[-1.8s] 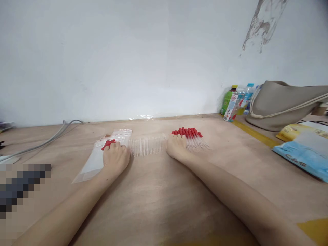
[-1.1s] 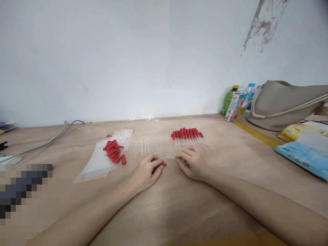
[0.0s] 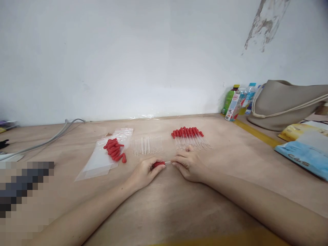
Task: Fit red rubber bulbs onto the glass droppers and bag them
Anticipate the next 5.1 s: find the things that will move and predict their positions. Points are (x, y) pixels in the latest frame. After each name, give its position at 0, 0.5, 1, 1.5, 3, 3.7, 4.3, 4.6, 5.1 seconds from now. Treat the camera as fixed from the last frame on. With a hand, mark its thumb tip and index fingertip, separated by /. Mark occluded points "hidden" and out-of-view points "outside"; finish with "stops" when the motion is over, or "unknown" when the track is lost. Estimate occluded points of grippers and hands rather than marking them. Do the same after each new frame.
red rubber bulb: (159, 164) (158, 165) (171, 133) hidden (170, 135) (170, 135) (170, 135) (170, 135) hidden
glass dropper tube: (170, 163) (168, 165) hidden hidden (175, 143) (175, 143) (175, 143) (175, 143) hidden
red rubber bulb: hidden hidden hidden hidden (154, 155) (157, 161) (156, 163) (158, 164) (172, 134)
glass dropper tube: hidden hidden hidden hidden (166, 156) (168, 160) (166, 162) (166, 163) (179, 143)
left hand: (164, 165)/(166, 165) (163, 167)/(166, 165) (129, 154)/(124, 153) (120, 154)/(122, 152) (158, 157)/(159, 156) (161, 163)/(163, 164) (161, 164)/(163, 164) (162, 165)/(164, 164) (157, 162)/(159, 160)
right hand: (175, 162)/(172, 164) (170, 166)/(172, 169) (174, 137)/(176, 141) (166, 139)/(169, 142) (172, 159)/(167, 158) (172, 160)/(169, 160) (169, 162)/(172, 167) (168, 162)/(171, 170) (180, 143)/(181, 147)

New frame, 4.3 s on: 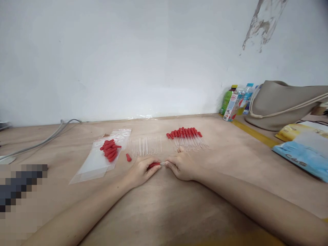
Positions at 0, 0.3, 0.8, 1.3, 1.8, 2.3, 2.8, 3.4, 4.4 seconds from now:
red rubber bulb: (154, 165) (156, 165) (171, 134) hidden hidden hidden hidden hidden hidden
glass dropper tube: (164, 163) (165, 164) (178, 143) hidden hidden hidden hidden hidden hidden
red rubber bulb: (129, 158) (129, 158) (129, 158) (129, 158) (135, 154) (141, 151) (156, 159) (158, 165) (158, 162)
glass dropper tube: hidden hidden hidden hidden hidden (161, 138) (168, 158) (169, 164) (167, 164)
left hand: (160, 166)/(161, 165) (160, 167)/(162, 166) (156, 163)/(157, 161) (156, 163)/(158, 164) (135, 152)/(131, 152) (134, 156)/(139, 151) (160, 161)/(162, 159) (161, 165)/(164, 166) (159, 165)/(162, 158)
right hand: (168, 163)/(170, 168) (166, 163)/(170, 171) (179, 144)/(180, 148) (171, 138)/(177, 143) (160, 142)/(164, 145) (164, 142)/(166, 143) (177, 161)/(171, 157) (175, 164)/(169, 163) (172, 164)/(172, 168)

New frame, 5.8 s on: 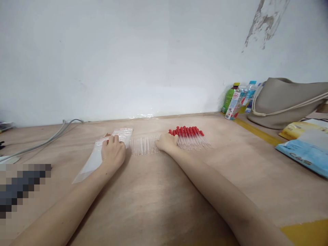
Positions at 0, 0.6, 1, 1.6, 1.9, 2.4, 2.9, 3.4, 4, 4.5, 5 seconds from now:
red rubber bulb: hidden hidden (142, 145) (158, 157) (157, 157) (158, 158) (160, 163) (158, 157) (159, 162) stops
glass dropper tube: hidden hidden (164, 141) (169, 156) (169, 158) (169, 159) (170, 162) (169, 158) (169, 160) (169, 164) (168, 163)
left hand: (119, 146)/(120, 148) (120, 146)/(121, 145) (141, 148)/(143, 144) (163, 159)/(163, 159) (163, 159)/(164, 159) (163, 160)/(164, 162) (163, 164)/(165, 166) (162, 160)/(162, 164) (163, 164)/(165, 168) (164, 167)/(166, 168) (164, 166)/(167, 164)
right hand: (158, 141)/(161, 142) (157, 140)/(160, 142) (168, 144)/(166, 143) (176, 159)/(172, 157) (175, 161)/(171, 159) (175, 162)/(171, 162) (175, 162)/(171, 163) (174, 161)/(172, 161) (176, 160)/(171, 161) (173, 164)/(175, 168) (173, 163)/(175, 168)

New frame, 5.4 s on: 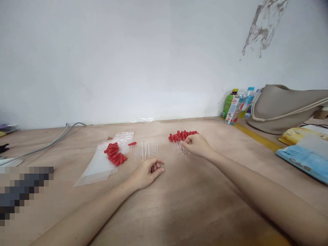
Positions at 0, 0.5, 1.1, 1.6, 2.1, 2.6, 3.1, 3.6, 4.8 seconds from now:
red rubber bulb: (133, 143) (133, 143) (133, 143) (141, 150) (151, 156) (156, 159) (154, 158) (157, 161) (157, 171)
glass dropper tube: hidden hidden hidden (163, 148) (170, 154) (167, 159) (165, 163) (167, 161) (168, 169)
left hand: (164, 169)/(164, 165) (164, 170)/(165, 169) (149, 152)/(150, 153) (132, 145)/(139, 145) (150, 152)/(153, 151) (159, 162)/(161, 157) (159, 161)/(161, 160) (160, 163)/(163, 164) (162, 172)/(164, 173)
right hand: (183, 143)/(186, 149) (175, 139)/(180, 142) (159, 146)/(162, 147) (166, 149)/(168, 150) (176, 158)/(172, 157) (174, 162)/(171, 161) (172, 165)/(169, 165) (171, 166)/(170, 164) (171, 168)/(170, 170)

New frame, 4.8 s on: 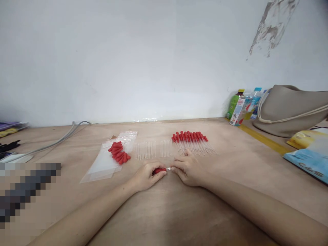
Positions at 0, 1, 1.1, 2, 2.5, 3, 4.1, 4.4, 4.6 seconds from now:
red rubber bulb: (160, 170) (176, 138) (180, 134) hidden hidden hidden hidden hidden hidden
glass dropper tube: (171, 169) (183, 148) (186, 143) hidden hidden hidden hidden hidden hidden
glass dropper tube: hidden hidden hidden hidden (171, 142) (173, 156) (172, 160) stops
left hand: (165, 172)/(167, 173) (163, 167)/(163, 164) (163, 167)/(164, 166) (163, 167)/(164, 167) (141, 151)/(137, 152) (125, 155)/(123, 158) (164, 162)/(164, 163) stops
right hand: (174, 168)/(173, 171) (184, 147)/(183, 150) (185, 141)/(187, 144) (171, 145)/(173, 146) (173, 147)/(175, 149) (177, 159)/(179, 160) (177, 162)/(175, 162) stops

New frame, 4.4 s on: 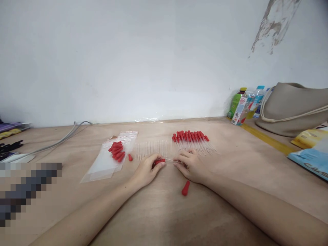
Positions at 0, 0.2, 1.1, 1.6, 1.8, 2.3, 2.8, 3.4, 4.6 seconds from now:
red rubber bulb: (160, 161) (159, 160) (160, 161) (161, 166) (161, 167) (161, 166) (177, 134) hidden hidden
glass dropper tube: (172, 161) (171, 161) (171, 161) (172, 165) (172, 166) (170, 165) (184, 142) hidden hidden
red rubber bulb: (186, 189) (186, 189) (186, 189) (186, 189) (186, 189) (186, 189) (186, 189) (186, 189) (181, 155)
left hand: (164, 162)/(165, 162) (164, 160)/(164, 161) (163, 163)/(164, 163) (166, 168)/(166, 169) (166, 169)/(167, 169) (165, 167)/(167, 164) (163, 165)/(164, 167) (162, 162)/(162, 163) (157, 162)/(159, 162)
right hand: (177, 163)/(174, 162) (177, 161)/(174, 161) (175, 164)/(173, 165) (176, 164)/(175, 167) (174, 165)/(177, 170) (172, 164)/(175, 171) (181, 141)/(183, 146) (181, 168)/(197, 174) (178, 157)/(177, 156)

